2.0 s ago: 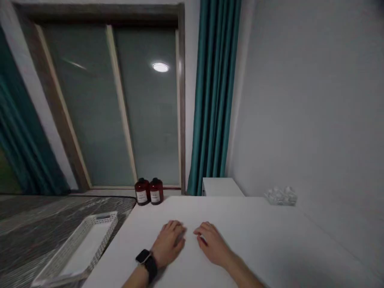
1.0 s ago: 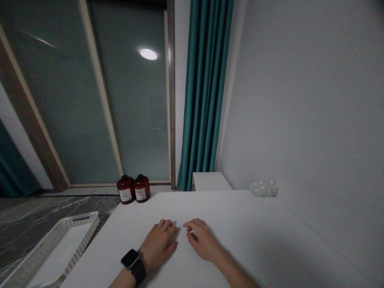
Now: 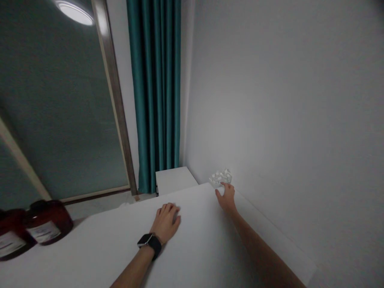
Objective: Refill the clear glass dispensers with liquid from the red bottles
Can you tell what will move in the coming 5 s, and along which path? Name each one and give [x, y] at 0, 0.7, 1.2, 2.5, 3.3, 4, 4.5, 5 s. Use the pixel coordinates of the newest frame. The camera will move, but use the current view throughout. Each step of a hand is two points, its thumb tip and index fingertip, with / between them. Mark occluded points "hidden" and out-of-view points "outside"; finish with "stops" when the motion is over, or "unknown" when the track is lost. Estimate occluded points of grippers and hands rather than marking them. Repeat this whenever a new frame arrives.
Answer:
square clear glass dispenser: [226, 178] [226, 178] [222, 181] [186, 220] [180, 226] [182, 230] stops
square clear glass dispenser: [215, 181] [215, 181] [211, 185] [167, 211] [171, 210] [174, 212] stops
white dispenser pump with tube: [227, 172] hidden hidden [189, 208] [184, 216] stops
left hand: [177, 216]/[180, 211] [177, 216]/[180, 214] [178, 216]/[180, 213] [165, 223]/[163, 202] [160, 229]/[163, 205] outside/[92, 284] outside outside/[9, 231]
right hand: [217, 189]/[220, 183] [214, 173]/[221, 172] [212, 176]/[217, 174] [182, 223]/[178, 218] [175, 231]/[172, 220] [133, 272]/[119, 271] [50, 226]/[43, 220] [39, 216]/[35, 212]

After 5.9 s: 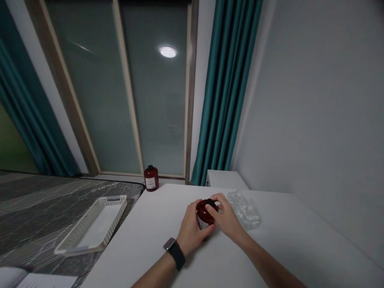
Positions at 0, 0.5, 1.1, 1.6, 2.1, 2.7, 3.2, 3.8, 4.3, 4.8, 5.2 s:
red bottle with white label: [205, 214] [209, 225] [209, 227] [210, 227] [210, 228] [209, 229] [211, 229] [210, 228] [203, 223] [206, 224] [202, 222]
black bottle cap: [209, 203] [213, 213] [214, 215] [215, 215] [216, 215] [215, 216] [215, 214] [216, 212] [218, 215] stops
left hand: [211, 226]/[202, 201] [215, 235]/[206, 210] [215, 241]/[209, 211] [216, 241]/[209, 212] [216, 242]/[209, 211] [216, 242]/[209, 212] [217, 242]/[210, 212] [216, 242]/[209, 212] [208, 235]/[201, 207] [210, 237]/[204, 208] [207, 231]/[199, 205]
right hand: [208, 204]/[208, 204] [210, 214]/[216, 196] [214, 214]/[216, 197] [216, 219]/[222, 199] [221, 218]/[223, 199] [220, 218]/[221, 201] [217, 220]/[219, 204] [218, 216]/[219, 208] [219, 219]/[223, 217] [219, 219]/[214, 210] [219, 220]/[221, 211]

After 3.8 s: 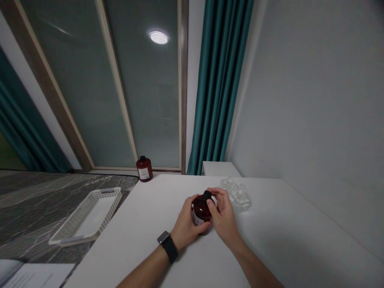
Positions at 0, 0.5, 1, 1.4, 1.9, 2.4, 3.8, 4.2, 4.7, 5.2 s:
red bottle with white label: [202, 211] [196, 207] [198, 208] [195, 206] [196, 207] hidden [183, 195] stops
black bottle cap: [207, 195] [209, 198] [208, 198] [210, 199] [237, 215] [259, 215] stops
square clear glass dispenser: [241, 201] [241, 201] [241, 201] [241, 201] [241, 201] [241, 201] [215, 211] [204, 212] [201, 220] [200, 220]
white dispenser pump with tube: [242, 193] [242, 193] [242, 193] [242, 193] [242, 193] [242, 193] [218, 201] [205, 202] [201, 211] [201, 210]
left hand: [207, 223]/[201, 197] [200, 218]/[193, 193] [202, 220]/[196, 194] [199, 214]/[192, 191] [199, 213]/[192, 191] unknown
right hand: [209, 199]/[210, 192] [210, 203]/[214, 200] [210, 202]/[205, 194] [211, 203]/[212, 196] [238, 217]/[236, 212] [260, 218]/[258, 204] [212, 214]/[218, 190] [204, 221]/[203, 194] [200, 236]/[201, 208] [202, 238]/[201, 210]

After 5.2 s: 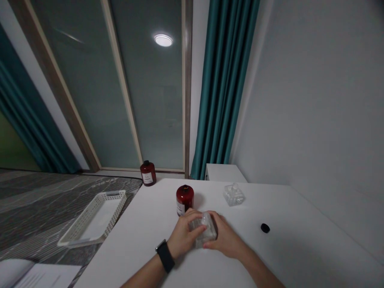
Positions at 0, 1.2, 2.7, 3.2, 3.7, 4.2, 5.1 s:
white dispenser pump with tube: [205, 220] [204, 219] [205, 221] [205, 219] [204, 217] [210, 210] [219, 206]
left hand: [206, 225]/[208, 221] [202, 228]/[198, 215] [201, 240]/[201, 220] stops
right hand: [205, 247]/[204, 217] [204, 246]/[204, 217] [205, 228]/[211, 199] [205, 230]/[208, 201] [204, 228]/[208, 201] [211, 216]/[215, 198] [219, 206]/[223, 194]

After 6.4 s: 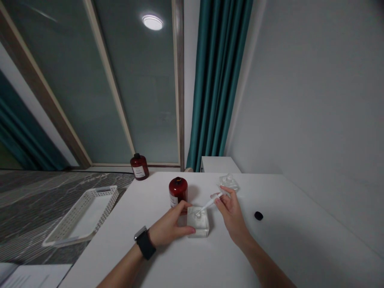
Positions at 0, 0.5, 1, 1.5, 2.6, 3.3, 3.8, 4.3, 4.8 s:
red bottle with white label: [178, 193] [178, 193] [178, 193] [178, 193] [178, 193] [178, 193] [178, 198] [187, 211] [188, 212]
square clear glass dispenser: [198, 221] [198, 222] [198, 221] [198, 221] [198, 222] [198, 221] [199, 222] [209, 213] [210, 214]
white dispenser pump with tube: [214, 199] [216, 200] [222, 195] [244, 196] [246, 211] stops
left hand: [195, 232]/[194, 213] [194, 232]/[193, 213] [193, 231]/[193, 212] [193, 230]/[194, 211] [193, 226]/[195, 211] [175, 197]/[166, 181] [183, 205]/[177, 187] [191, 226]/[189, 197] [195, 224]/[189, 197]
right hand: [216, 197]/[220, 189] [218, 197]/[220, 185] [223, 197]/[227, 185] [242, 198]/[245, 195] [243, 204]/[237, 201] [198, 234]/[197, 205] [197, 234]/[199, 208] [205, 224]/[210, 199] [201, 224]/[211, 196]

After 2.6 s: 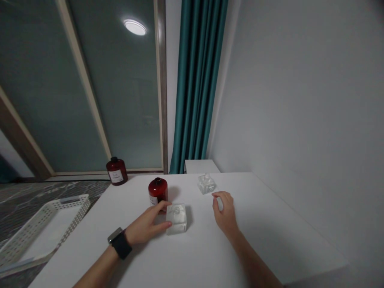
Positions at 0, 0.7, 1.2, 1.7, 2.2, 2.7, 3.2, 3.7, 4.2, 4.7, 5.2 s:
red bottle with white label: [158, 193] [158, 193] [157, 198] [166, 209] [167, 210] [164, 204] [165, 209] stops
square clear glass dispenser: [176, 218] [177, 219] [178, 219] [187, 209] [188, 210] [188, 209] [190, 212] [190, 210] [189, 209] [192, 205] [190, 203]
left hand: [171, 223]/[174, 208] [155, 197]/[145, 183] [163, 205]/[157, 188] [170, 223]/[168, 196] [173, 221]/[168, 196] [164, 214]/[165, 190] [168, 221]/[168, 195] [167, 223]/[168, 195] [167, 220]/[167, 193] [170, 218]/[168, 192] [169, 217]/[166, 191]
right hand: [216, 198]/[212, 196] [177, 230]/[177, 203] [176, 232]/[178, 206] [183, 220]/[188, 196] [179, 220]/[189, 194] [182, 219]/[196, 189] [186, 222]/[194, 189] [186, 220]/[192, 189] [185, 217]/[191, 188] [187, 214]/[190, 185] [186, 211]/[186, 182]

